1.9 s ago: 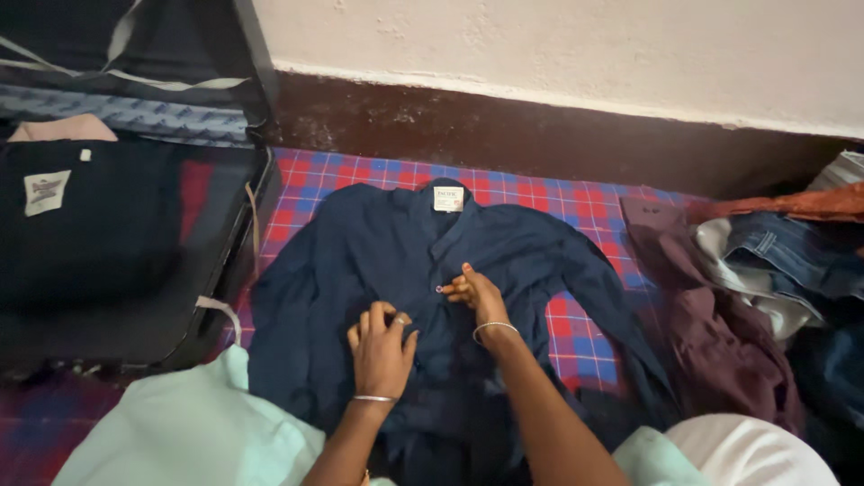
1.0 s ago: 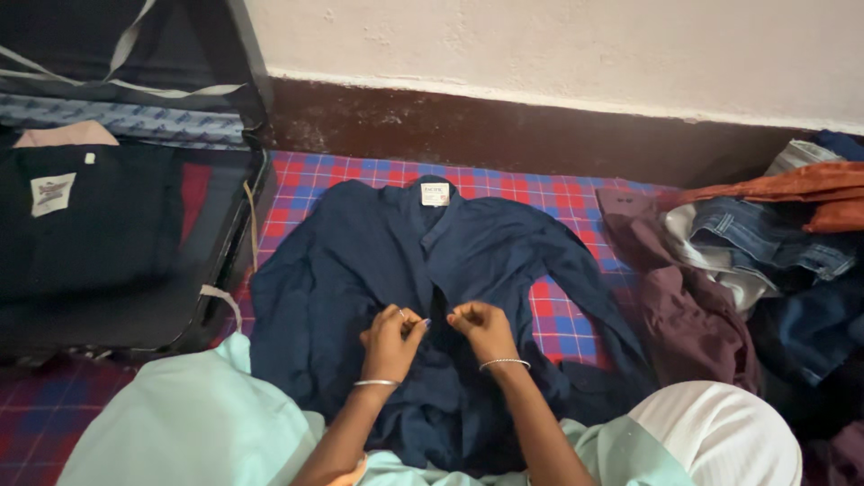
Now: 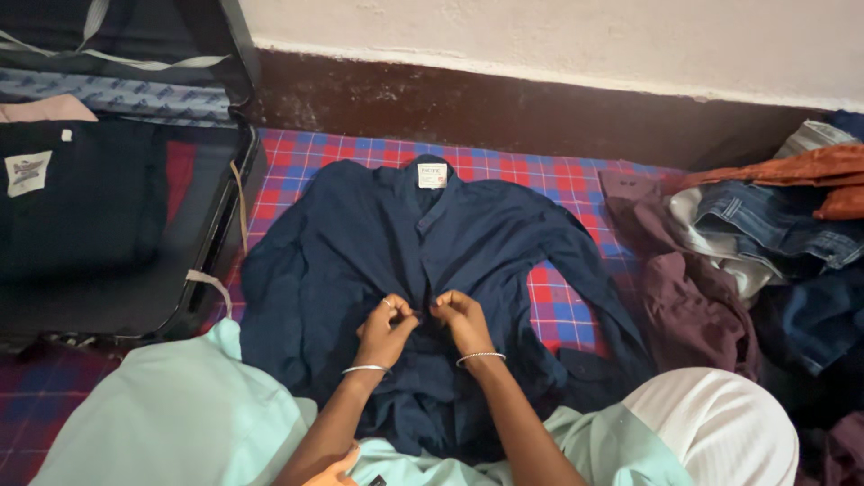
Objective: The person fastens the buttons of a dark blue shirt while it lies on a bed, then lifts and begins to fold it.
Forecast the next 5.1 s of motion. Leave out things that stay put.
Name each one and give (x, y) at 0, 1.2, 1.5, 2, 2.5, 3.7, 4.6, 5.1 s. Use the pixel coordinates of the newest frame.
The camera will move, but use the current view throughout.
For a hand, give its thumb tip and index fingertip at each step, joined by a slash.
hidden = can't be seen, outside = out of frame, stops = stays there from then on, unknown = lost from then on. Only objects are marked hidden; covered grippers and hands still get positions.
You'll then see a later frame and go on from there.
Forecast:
left hand: (417, 318)/(406, 316) (418, 312)/(413, 308) (419, 313)/(421, 303) (419, 319)/(423, 307) (422, 323)/(425, 309) (415, 320)/(415, 303) stops
right hand: (437, 307)/(437, 310) (439, 307)/(439, 302) (434, 309)/(428, 305) (426, 315)/(427, 312) (425, 322)/(434, 309) (431, 311)/(437, 299) stops

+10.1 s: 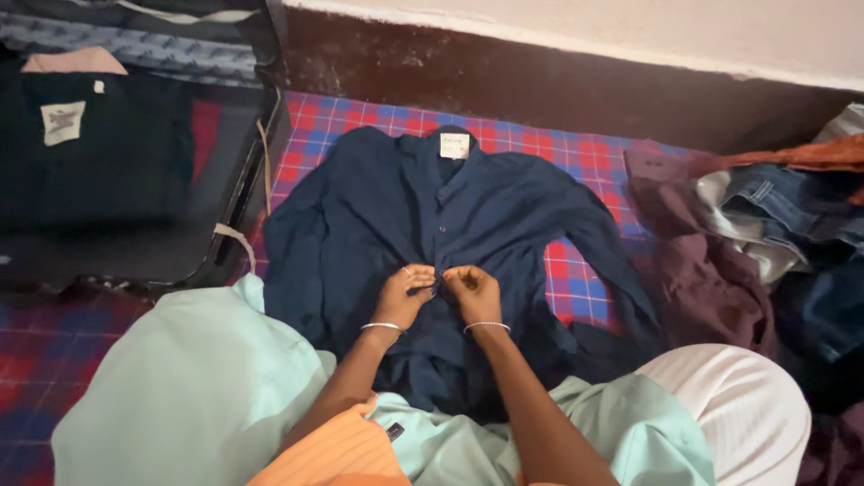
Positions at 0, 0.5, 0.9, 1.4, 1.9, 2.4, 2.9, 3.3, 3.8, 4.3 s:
left hand: (433, 291)/(433, 274) (415, 307)/(409, 264) (407, 294)/(403, 290) (445, 323)/(433, 320) (442, 352)/(426, 359) (446, 324)/(439, 320) (449, 301)/(447, 301) (444, 296)/(442, 287) (440, 298)/(435, 293) (438, 294)/(431, 291)
right hand: (449, 276)/(447, 274) (508, 263)/(511, 246) (527, 265)/(530, 246) (522, 256)/(522, 243) (466, 302)/(472, 313) (479, 299)/(483, 297) (466, 293)/(462, 297) (466, 297)/(458, 295) (464, 295)/(455, 297) (452, 304)/(452, 294)

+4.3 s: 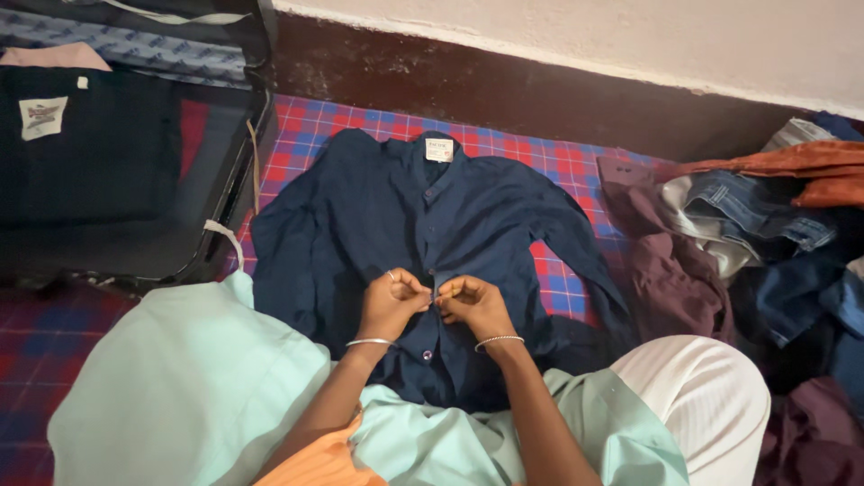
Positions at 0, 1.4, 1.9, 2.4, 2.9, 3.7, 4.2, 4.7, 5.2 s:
left hand: (428, 293)/(421, 290) (425, 288)/(404, 290) (423, 294)/(400, 300) (435, 327)/(433, 307) (418, 303)/(422, 301) (369, 266)/(365, 259) (411, 222)/(393, 165) (419, 296)/(412, 262) (404, 284)/(408, 269)
right hand: (442, 302)/(442, 293) (444, 287)/(439, 288) (444, 289)/(441, 293) (472, 277)/(462, 266) (502, 271)/(501, 261) (502, 264)/(524, 257) (513, 211)/(525, 206) (427, 294)/(451, 273) (466, 278)/(473, 273)

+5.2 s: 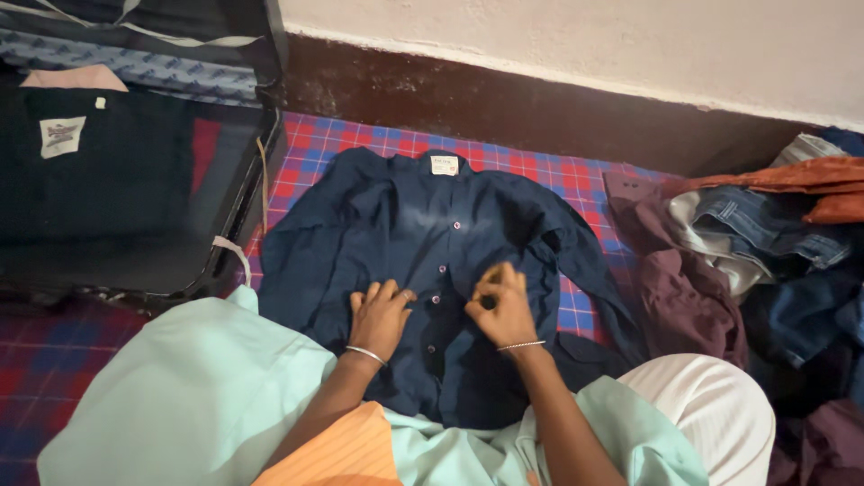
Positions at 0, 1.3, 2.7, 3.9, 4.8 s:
left hand: (409, 310)/(413, 295) (433, 292)/(428, 289) (442, 299)/(443, 292) (440, 299)/(439, 294) (433, 300)/(434, 295)
right hand: (472, 304)/(478, 300) (458, 297)/(459, 294) (456, 299)/(452, 297) (443, 303)/(448, 301) (443, 307)/(446, 298)

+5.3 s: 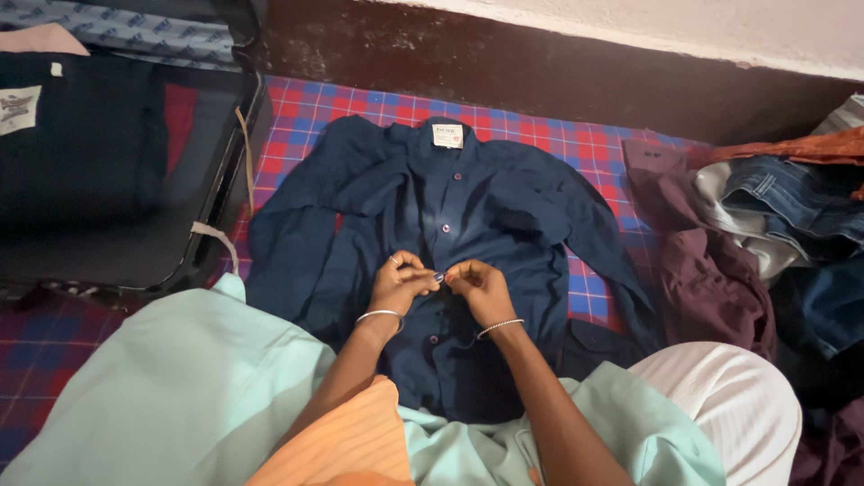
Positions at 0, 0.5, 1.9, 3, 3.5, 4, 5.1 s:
left hand: (435, 279)/(421, 266) (437, 280)/(417, 272) (406, 271)/(405, 241) (423, 312)/(421, 309) (430, 330)/(428, 331) (446, 302)/(443, 294) (433, 291)/(436, 280)
right hand: (452, 282)/(449, 277) (454, 275)/(451, 276) (488, 258)/(514, 218) (485, 259)/(483, 259) (487, 262)/(482, 261) (490, 250)/(475, 259) (445, 282)/(445, 279)

